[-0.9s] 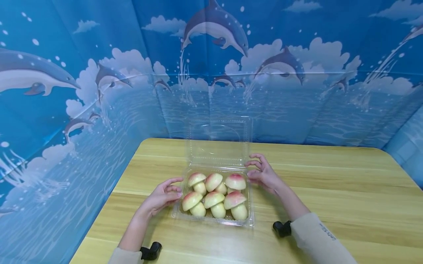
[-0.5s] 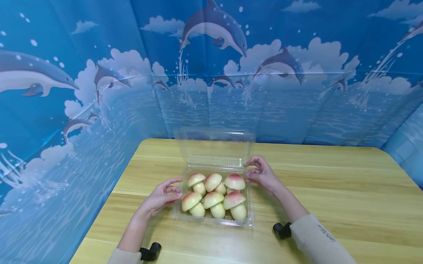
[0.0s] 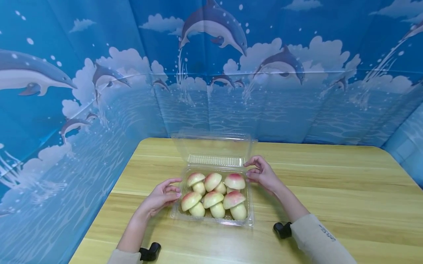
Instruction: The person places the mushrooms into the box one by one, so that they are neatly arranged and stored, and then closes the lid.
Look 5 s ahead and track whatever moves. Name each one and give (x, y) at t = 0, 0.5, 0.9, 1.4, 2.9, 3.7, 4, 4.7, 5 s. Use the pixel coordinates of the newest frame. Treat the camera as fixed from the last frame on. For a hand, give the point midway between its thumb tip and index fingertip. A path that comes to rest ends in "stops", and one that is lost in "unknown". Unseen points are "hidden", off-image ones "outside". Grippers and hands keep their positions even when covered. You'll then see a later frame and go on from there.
clear plastic clamshell box lid: (215, 148) (215, 153) (213, 165) (213, 177) (215, 190) stops
left hand: (188, 188) (187, 186) (185, 180) (181, 175) (184, 192) (184, 200) stops
right hand: (254, 170) (254, 172) (255, 172) (256, 175) (260, 177) (259, 199) (258, 204) (255, 208) (255, 208)

